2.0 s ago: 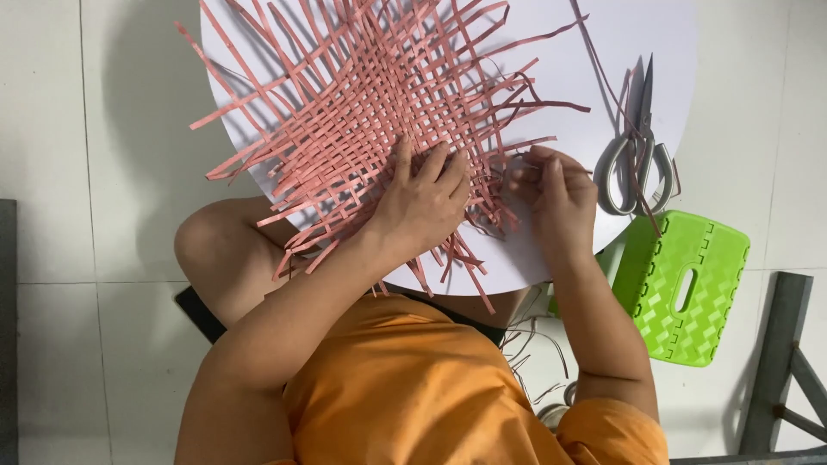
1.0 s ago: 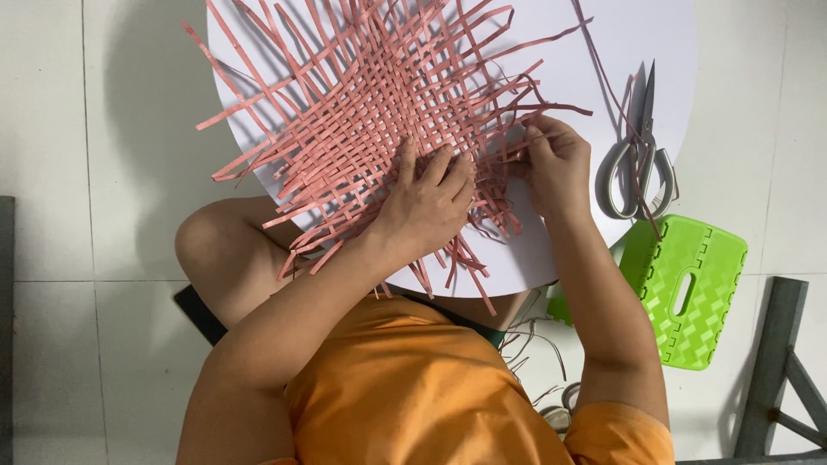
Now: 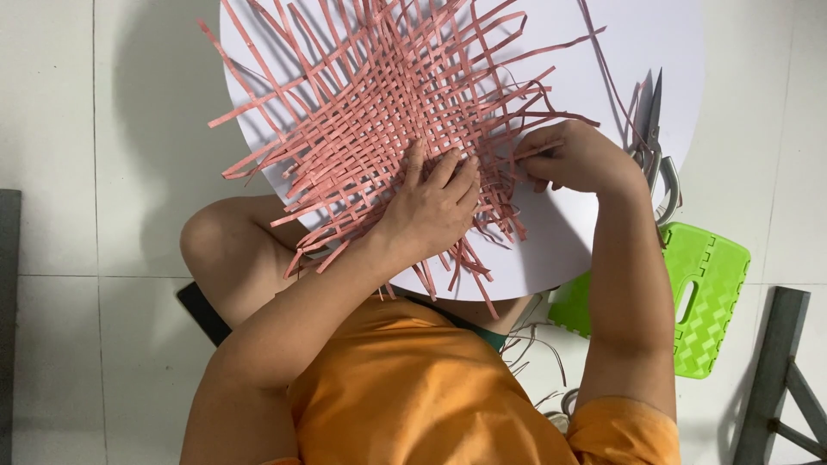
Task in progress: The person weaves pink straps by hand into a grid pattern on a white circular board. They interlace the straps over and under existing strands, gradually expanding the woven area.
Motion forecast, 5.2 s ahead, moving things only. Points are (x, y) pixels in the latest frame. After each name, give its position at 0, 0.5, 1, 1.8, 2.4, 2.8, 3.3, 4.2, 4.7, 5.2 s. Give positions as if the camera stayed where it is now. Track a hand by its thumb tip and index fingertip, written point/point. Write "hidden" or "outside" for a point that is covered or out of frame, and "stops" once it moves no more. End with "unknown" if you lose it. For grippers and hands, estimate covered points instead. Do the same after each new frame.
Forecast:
left hand: (475, 206)/(476, 176) (478, 206)/(477, 175) (477, 207)/(475, 178) (475, 206)/(475, 179) (473, 211)/(467, 194) (475, 213)/(469, 192) (472, 212)/(468, 189) (480, 196)/(470, 183) (474, 156)/(456, 150) (459, 153)/(458, 144)
right hand: (529, 167)/(516, 161) (529, 161)/(510, 161) (508, 161)/(498, 161) (505, 171)/(495, 172) (490, 168)/(481, 164) (533, 181)/(520, 174) (514, 170)/(517, 165) (509, 167)/(513, 164) stops

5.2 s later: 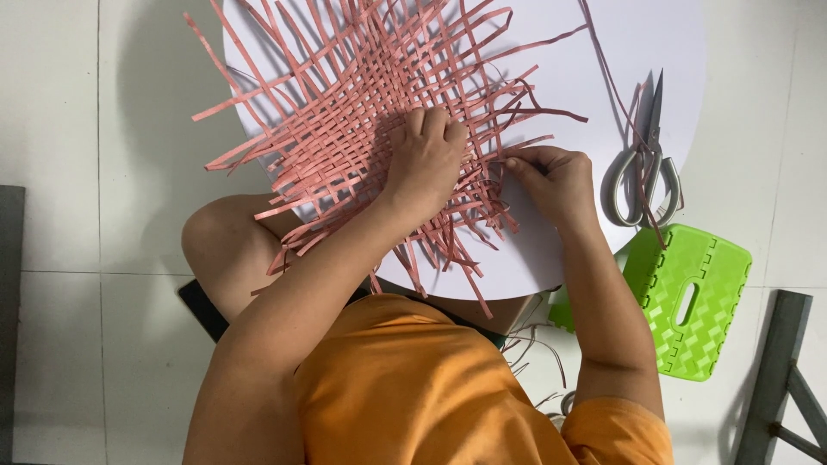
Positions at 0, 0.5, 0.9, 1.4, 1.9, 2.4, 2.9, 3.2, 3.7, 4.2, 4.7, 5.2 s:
left hand: (454, 146)/(453, 137) (468, 154)/(457, 151) (466, 157)/(457, 149) (458, 147)/(447, 137) (458, 151)/(447, 148) (445, 152)/(438, 155) (442, 160)/(431, 164) (438, 157)/(430, 160) (477, 164)/(466, 163) (453, 177)/(450, 175) (462, 144)/(455, 149) (504, 55)/(479, 55)
right hand: (506, 158)/(507, 155) (505, 159)/(506, 156) (505, 156)/(512, 150) (484, 188)/(474, 155) (485, 190)/(472, 156) (483, 191)/(473, 156) (485, 192)/(479, 142) (485, 189)/(472, 149) (486, 192)/(476, 150) (487, 190)/(475, 153) (486, 184)/(475, 153) (495, 183)/(483, 151)

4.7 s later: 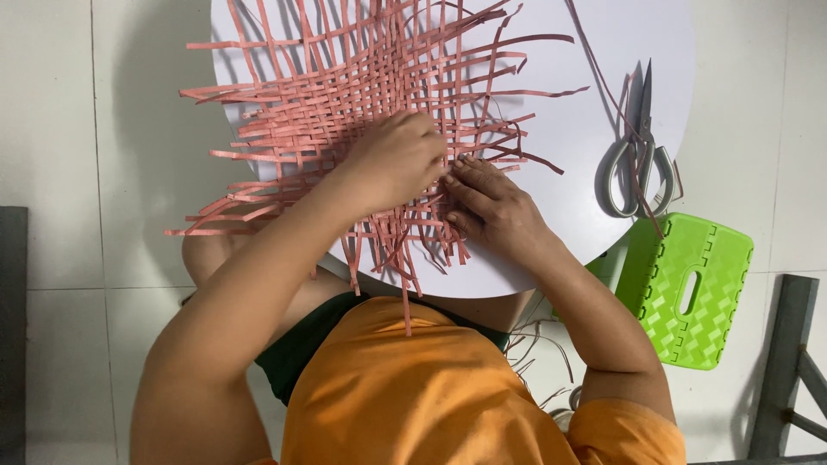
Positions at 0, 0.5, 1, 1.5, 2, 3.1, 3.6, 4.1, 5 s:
left hand: (437, 169)/(431, 172) (500, 107)/(480, 100) (468, 98)/(470, 89) (461, 156)/(481, 135) (463, 200)/(475, 130) (457, 207)/(474, 129) (455, 203)/(471, 127) stops
right hand: (443, 211)/(442, 179) (449, 212)/(448, 178) (448, 211)/(445, 176) (447, 209)/(445, 175) (488, 186)/(489, 173) (498, 186)/(494, 173) (491, 184)/(479, 174) (491, 200)/(493, 190) (482, 183)/(480, 174)

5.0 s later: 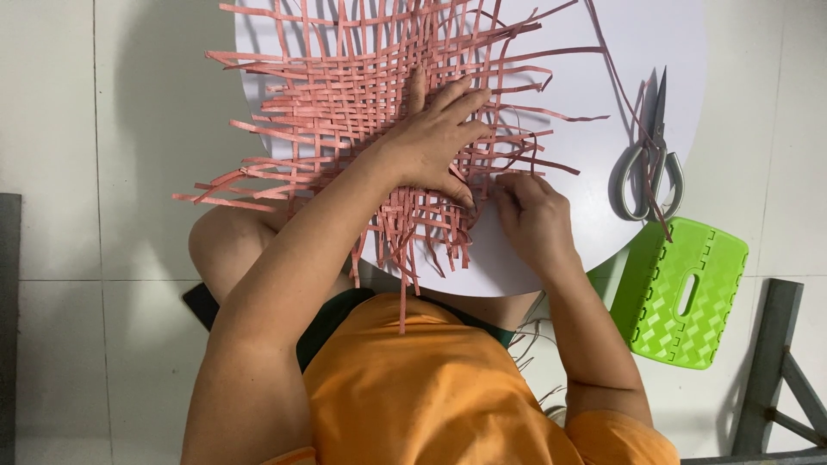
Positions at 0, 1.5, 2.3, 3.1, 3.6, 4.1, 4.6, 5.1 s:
left hand: (472, 208)/(489, 135) (469, 193)/(471, 177) (469, 189)/(470, 184) (478, 189)/(490, 192) (476, 186)/(488, 185) (469, 188)/(479, 188) (467, 185)/(461, 196) (462, 191)/(458, 190)
right hand: (501, 190)/(499, 180) (507, 186)/(502, 190) (523, 194)/(517, 191) (471, 160)/(476, 156) (476, 154)/(478, 151) (488, 155)/(483, 129) (489, 177)/(480, 167) (503, 188)/(495, 184)

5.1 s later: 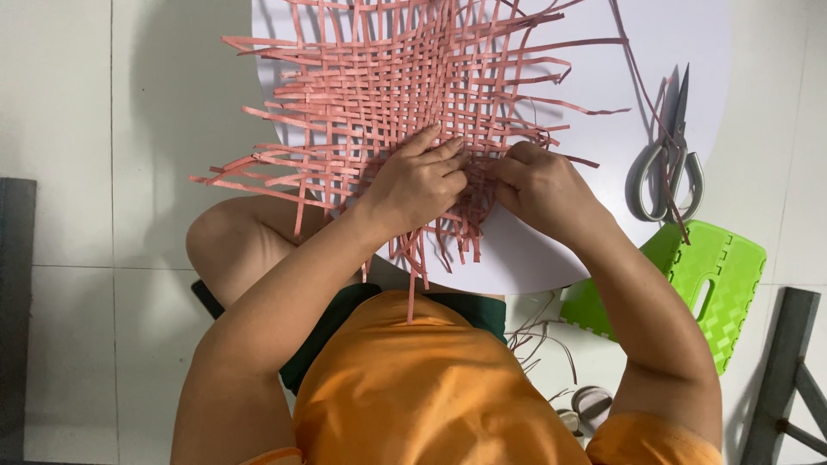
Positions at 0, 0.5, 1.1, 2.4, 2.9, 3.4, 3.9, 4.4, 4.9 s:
pink woven strap mat: (406, 96) (407, 93) (407, 95) (408, 95) (399, 97) (402, 121) stops
left hand: (463, 182)/(460, 180) (460, 183)/(457, 179) (461, 186)/(456, 180) (468, 183)/(463, 177) (468, 182)/(470, 173) (471, 202)/(470, 179) stops
right hand: (504, 180)/(496, 175) (497, 177)/(486, 177) (502, 179)/(496, 182) (495, 192)/(489, 184) (535, 204)/(528, 197) (525, 177)/(526, 174) (531, 173)/(527, 174) (515, 170)/(512, 166) (518, 173)/(518, 174)

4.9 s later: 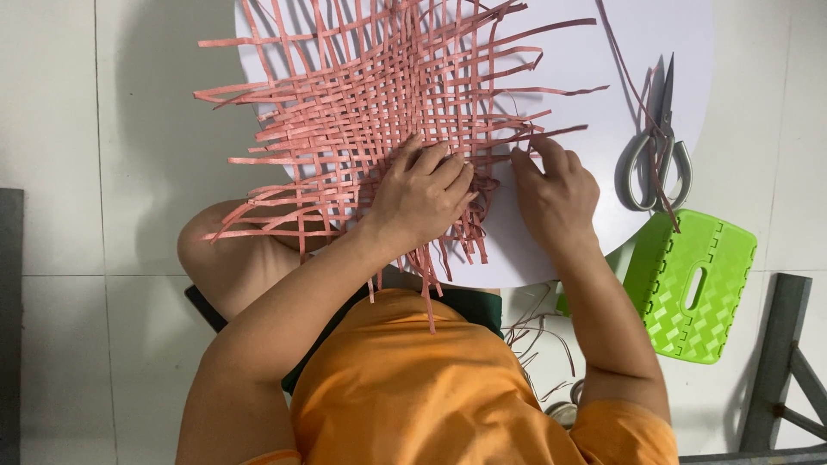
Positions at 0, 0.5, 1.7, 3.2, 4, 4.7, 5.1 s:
left hand: (473, 191)/(472, 169) (483, 204)/(469, 170) (450, 250)/(469, 190) (466, 238)/(469, 202) stops
right hand: (520, 154)/(520, 155) (515, 167)/(519, 168) (495, 165)/(501, 165) (509, 161)/(523, 173) (501, 158)/(518, 169) (497, 158)/(503, 164) (504, 153)/(520, 155)

